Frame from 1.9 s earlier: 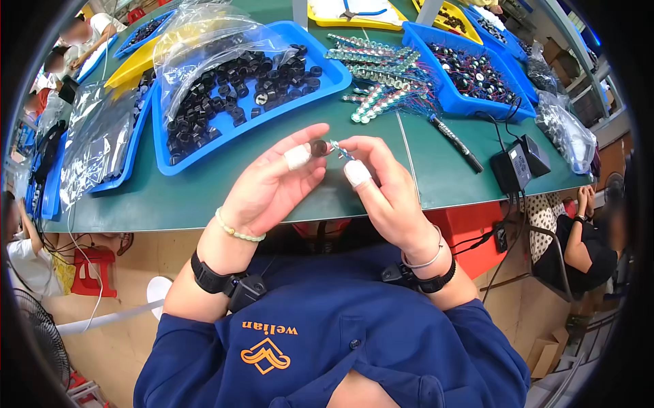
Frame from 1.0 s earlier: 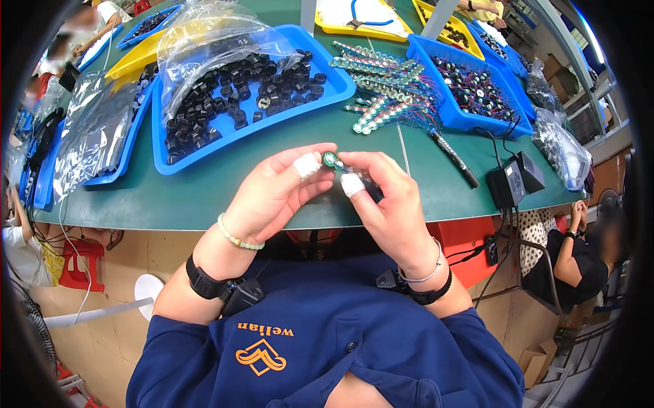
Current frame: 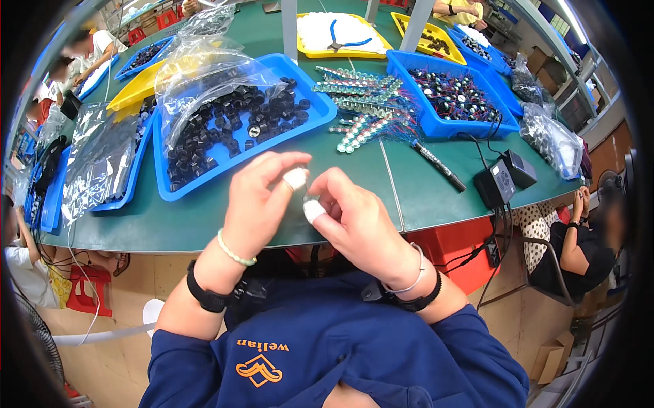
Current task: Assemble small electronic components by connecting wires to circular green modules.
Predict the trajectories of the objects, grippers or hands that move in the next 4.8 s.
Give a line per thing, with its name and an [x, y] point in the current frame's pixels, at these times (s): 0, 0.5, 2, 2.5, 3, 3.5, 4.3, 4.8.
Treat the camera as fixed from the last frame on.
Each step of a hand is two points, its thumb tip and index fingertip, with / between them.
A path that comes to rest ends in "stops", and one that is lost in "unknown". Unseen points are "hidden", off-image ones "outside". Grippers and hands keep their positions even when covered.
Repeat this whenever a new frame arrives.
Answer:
strip of wired green circular modules: [319, 201] [393, 182] [342, 188] [333, 198] [327, 207] [378, 177] [381, 179] [340, 175]
black round cap for green module: hidden hidden [315, 187] [313, 191] [311, 199] [312, 183] [314, 162] [314, 162]
left hand: [296, 177]/[303, 161] [321, 153]/[324, 144] [316, 205]/[323, 177] [314, 211]/[317, 179] [303, 203]/[309, 191] [280, 176]/[284, 170] [243, 142]/[243, 138] [269, 166]/[272, 141]
right hand: [318, 205]/[322, 192] [389, 173]/[388, 165] [345, 205]/[343, 180] [337, 210]/[333, 191] [320, 212]/[325, 202] [376, 183]/[376, 174] [381, 185]/[379, 177] [341, 191]/[339, 170]

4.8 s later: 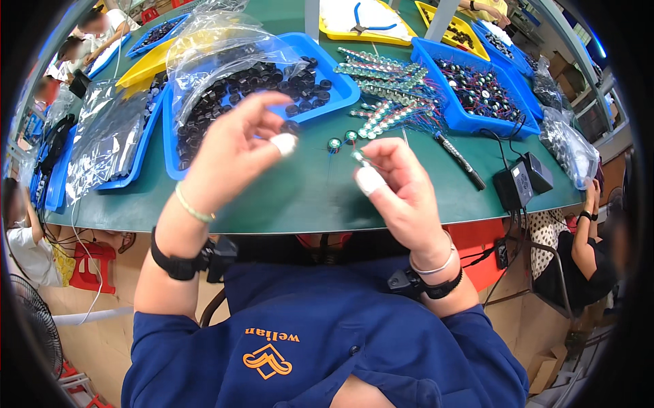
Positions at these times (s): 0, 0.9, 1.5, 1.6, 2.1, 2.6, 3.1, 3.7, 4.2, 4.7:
strip of wired green circular modules: [362, 161] [348, 181] [347, 201] [345, 202] [406, 166] [411, 162] [405, 164] [401, 167] [360, 176] [358, 179]
black round cap for green module: [290, 129] [334, 175] [326, 190] [325, 191] [293, 169] [304, 157] stops
left hand: [286, 146]/[290, 120] [325, 194]/[333, 162] [313, 193]/[320, 178] [308, 193]/[318, 180] [290, 159]/[299, 149] [260, 120]/[266, 108] [271, 121]/[282, 106] [279, 115]/[285, 99] [336, 196]/[338, 160] [336, 195]/[339, 161]
right hand: [362, 178]/[361, 155] [353, 194]/[347, 175] [337, 203]/[343, 191] [334, 206]/[340, 195] [402, 171]/[408, 160] [411, 169]/[413, 153] [402, 173]/[405, 157] [398, 176]/[400, 157] [369, 190]/[361, 164] [365, 189]/[358, 169]

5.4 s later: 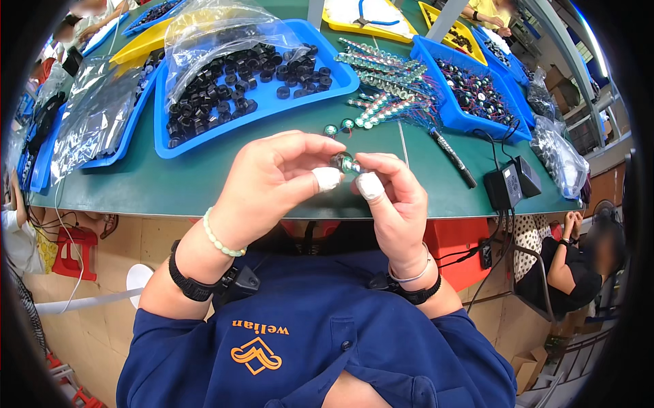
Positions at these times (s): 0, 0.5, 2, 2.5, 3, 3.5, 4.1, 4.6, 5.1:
strip of wired green circular modules: [357, 168] [353, 168] [470, 161] [461, 167] [429, 156] [415, 161] [360, 169] [355, 172] [353, 182]
black round cap for green module: [342, 161] [340, 164] [392, 145] stops
black round cap for green module: hidden hidden hidden hidden hidden hidden [345, 164] [342, 165] [346, 178]
left hand: [330, 180]/[337, 152] [327, 182]/[334, 156] [388, 136]/[392, 130] [243, 112]/[255, 96] [239, 99]/[256, 88] [259, 106]/[271, 91] [337, 187]/[348, 151] [335, 186]/[341, 153] [334, 187]/[344, 170]
right hand: [364, 178]/[361, 155] [358, 181]/[354, 160] [471, 168]/[474, 163] [460, 175]/[467, 159] [427, 174]/[436, 147] [412, 178]/[418, 151] [370, 181]/[365, 163] [361, 183]/[362, 169] [349, 195]/[358, 182]

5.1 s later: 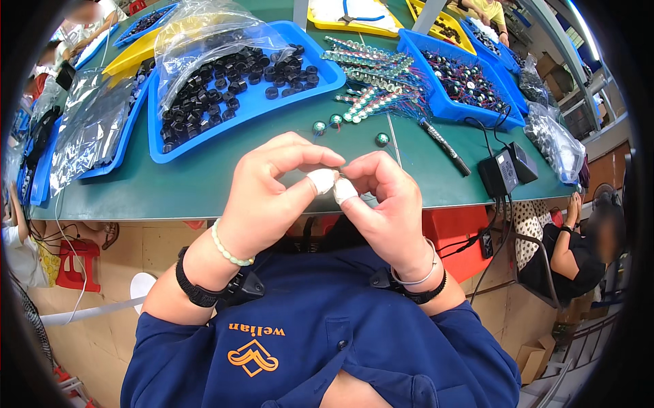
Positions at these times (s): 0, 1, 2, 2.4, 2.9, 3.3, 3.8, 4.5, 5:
strip of wired green circular modules: [342, 175] [442, 156] [348, 164] [341, 167] [340, 172] [445, 143] [440, 146] [437, 143] [356, 161]
black round cap for green module: [335, 171] [368, 144] stops
black round cap for green module: hidden hidden [335, 164] [324, 165] [335, 165] [322, 129] [367, 133] [357, 134] [357, 134]
left hand: [324, 181]/[333, 164] [280, 94]/[291, 79] [330, 184]/[336, 129] [326, 181]/[333, 131] [326, 179]/[326, 156] [312, 132]/[319, 118] [350, 122]/[355, 114] [233, 106]/[241, 95] [317, 159]/[338, 136]
right hand: [339, 188]/[347, 175] [441, 164]/[450, 151] [362, 172]/[353, 157] [352, 173]/[347, 163] [342, 183]/[347, 172] [439, 151]/[448, 143] [440, 150]/[447, 144] [440, 152]/[443, 136] [372, 171]/[371, 147]

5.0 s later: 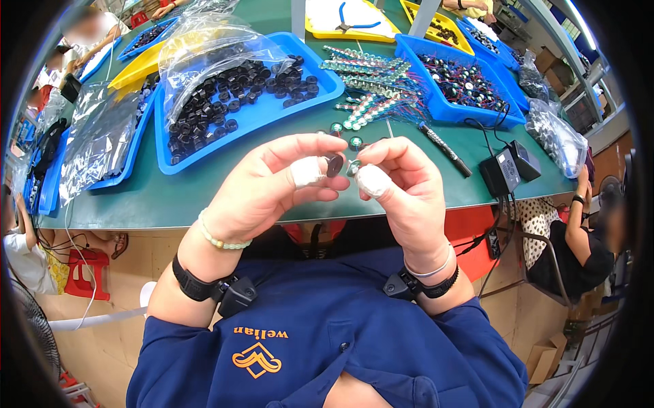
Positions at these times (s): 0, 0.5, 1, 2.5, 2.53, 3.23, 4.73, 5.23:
black round cap for green module: [335, 165] [334, 169] [343, 172] [338, 174] [338, 176] [276, 170] [308, 133] [308, 133]
strip of wired green circular modules: hidden hidden hidden hidden hidden [364, 102] [333, 165] [330, 174]
left hand: [316, 167]/[336, 145] [332, 189]/[338, 158] [331, 188]/[340, 159] [335, 191]/[338, 159] [330, 190]/[333, 160] [272, 167]/[278, 154] [303, 182]/[304, 145] [309, 187]/[312, 146]
right hand: [369, 176]/[367, 154] [364, 177]/[360, 177] [364, 173]/[356, 179] [351, 183]/[352, 186] [350, 186]/[351, 188] [375, 84]/[374, 77] [340, 180]/[338, 161] [336, 187]/[333, 169]

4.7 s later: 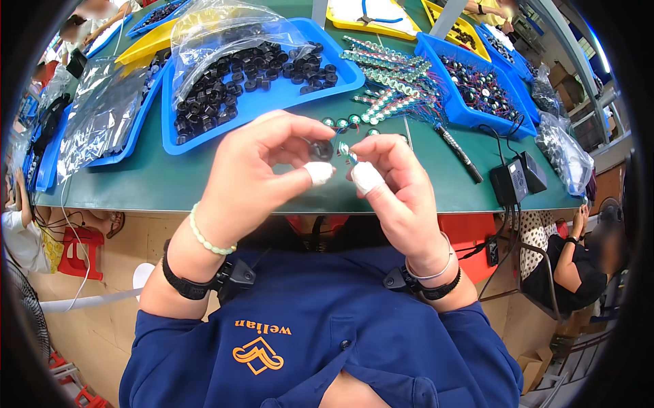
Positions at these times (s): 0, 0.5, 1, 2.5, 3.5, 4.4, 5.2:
black round cap for green module: [321, 150] [331, 158] [324, 161] [331, 135] [331, 135] [331, 135] hidden
strip of wired green circular modules: [353, 159] [348, 168] [343, 176] [436, 164] [405, 165] [348, 175] [346, 173]
left hand: [320, 174]/[324, 135] [326, 180]/[333, 137] [322, 176]/[330, 143] [230, 109]/[242, 94] [221, 116]/[231, 101] [327, 181]/[329, 148] [329, 178]/[330, 140]
right hand: [359, 175]/[357, 155] [354, 182]/[352, 162] [343, 185]/[346, 165] [428, 170]/[432, 150] [398, 172]/[401, 153] [354, 184]/[346, 164] [345, 183]/[346, 167]

